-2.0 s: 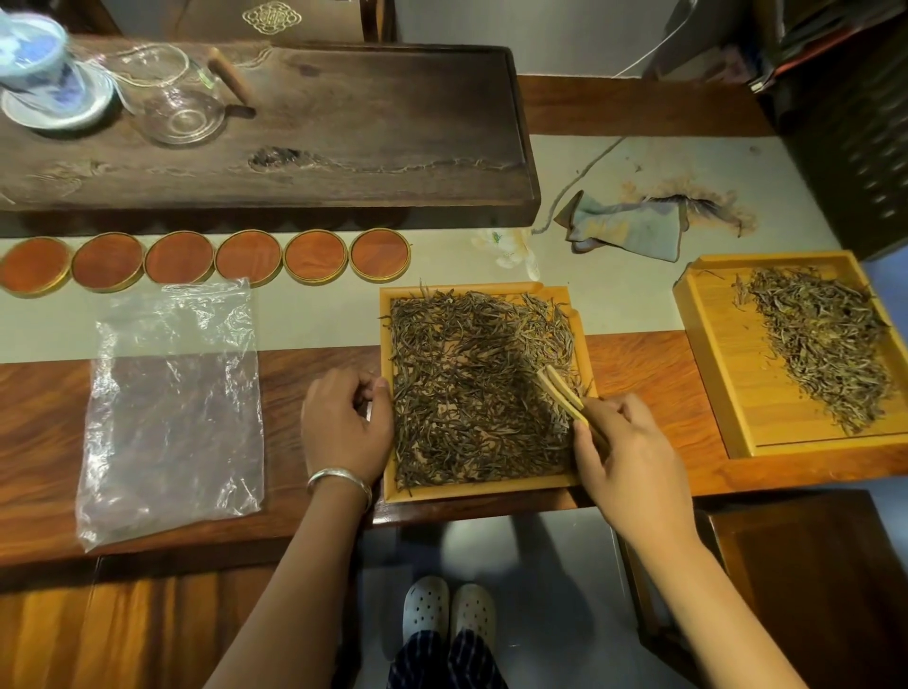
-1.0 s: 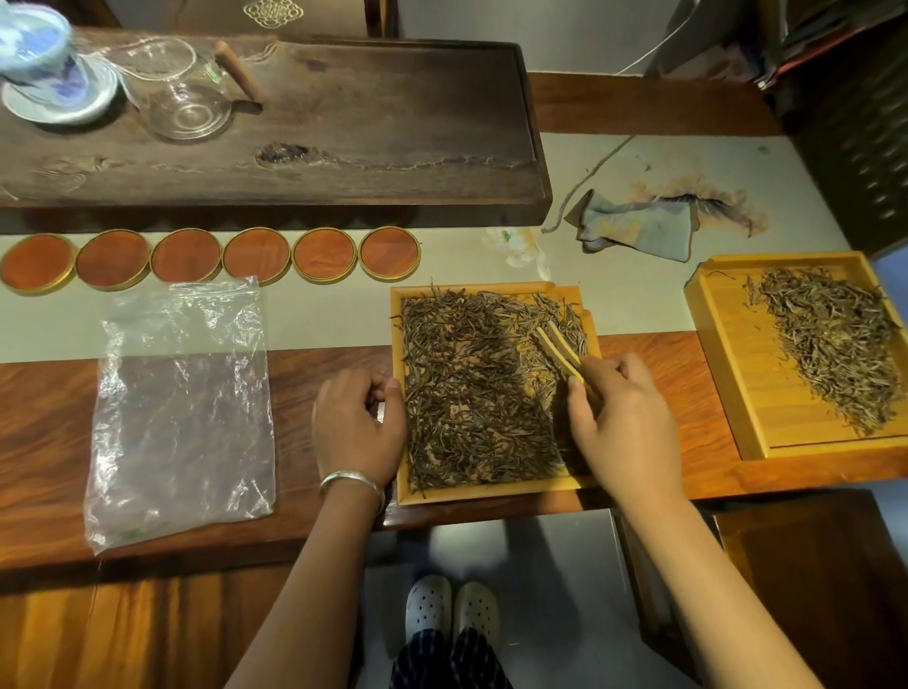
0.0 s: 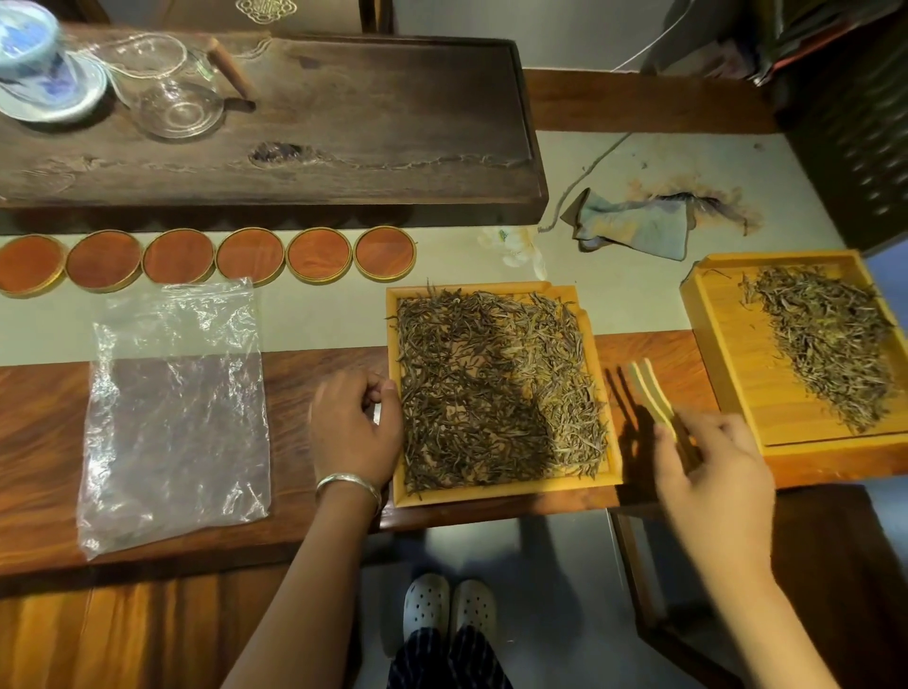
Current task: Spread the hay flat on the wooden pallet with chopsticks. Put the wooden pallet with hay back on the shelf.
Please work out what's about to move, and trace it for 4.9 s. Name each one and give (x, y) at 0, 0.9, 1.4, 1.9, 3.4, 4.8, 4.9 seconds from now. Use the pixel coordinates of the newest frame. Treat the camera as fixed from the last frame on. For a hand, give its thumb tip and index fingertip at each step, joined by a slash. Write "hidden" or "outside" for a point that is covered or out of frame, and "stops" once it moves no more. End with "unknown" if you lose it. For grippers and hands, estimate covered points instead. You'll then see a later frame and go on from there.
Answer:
square wooden tray of hay: (498, 393) (498, 393) (498, 393) (498, 393) (497, 391) outside outside
bamboo chopstick tongs: (663, 409) (603, 432) (455, 336) (422, 173) (450, 192) stops
left hand: (385, 385)/(382, 401) (384, 385)/(382, 400) (387, 385)/(386, 398) (387, 384)/(387, 399) (392, 381)/(387, 393) outside unknown
right hand: (664, 432)/(678, 407) (605, 454)/(608, 424) (447, 304)/(448, 301) (417, 158)/(432, 162) (605, 356)/(597, 372) (327, 129)/(217, 192) (125, 38)/outside

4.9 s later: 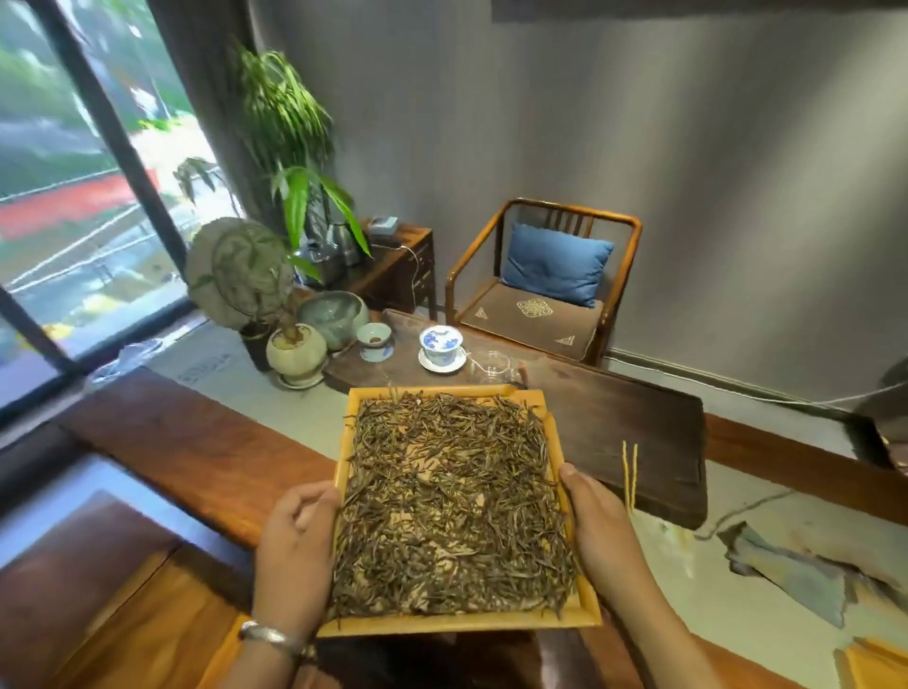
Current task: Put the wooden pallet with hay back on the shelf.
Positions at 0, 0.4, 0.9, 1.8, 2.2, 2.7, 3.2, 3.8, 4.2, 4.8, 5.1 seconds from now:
square wooden tray of hay: (451, 504) (272, 551) hidden hidden hidden hidden hidden hidden hidden hidden hidden
left hand: (334, 487)/(343, 490) (44, 665)/(48, 660) unknown
right hand: (565, 460)/(532, 478) (383, 434)/(362, 480) unknown

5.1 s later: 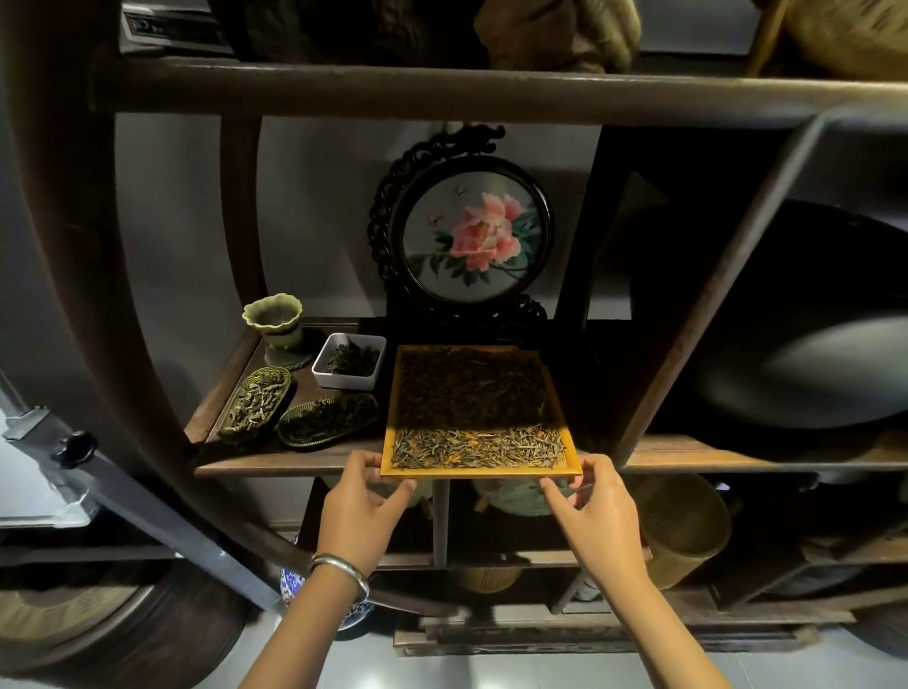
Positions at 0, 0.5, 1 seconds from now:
left hand: (412, 484)/(391, 468) (411, 472)/(388, 464) (392, 471)/(376, 453)

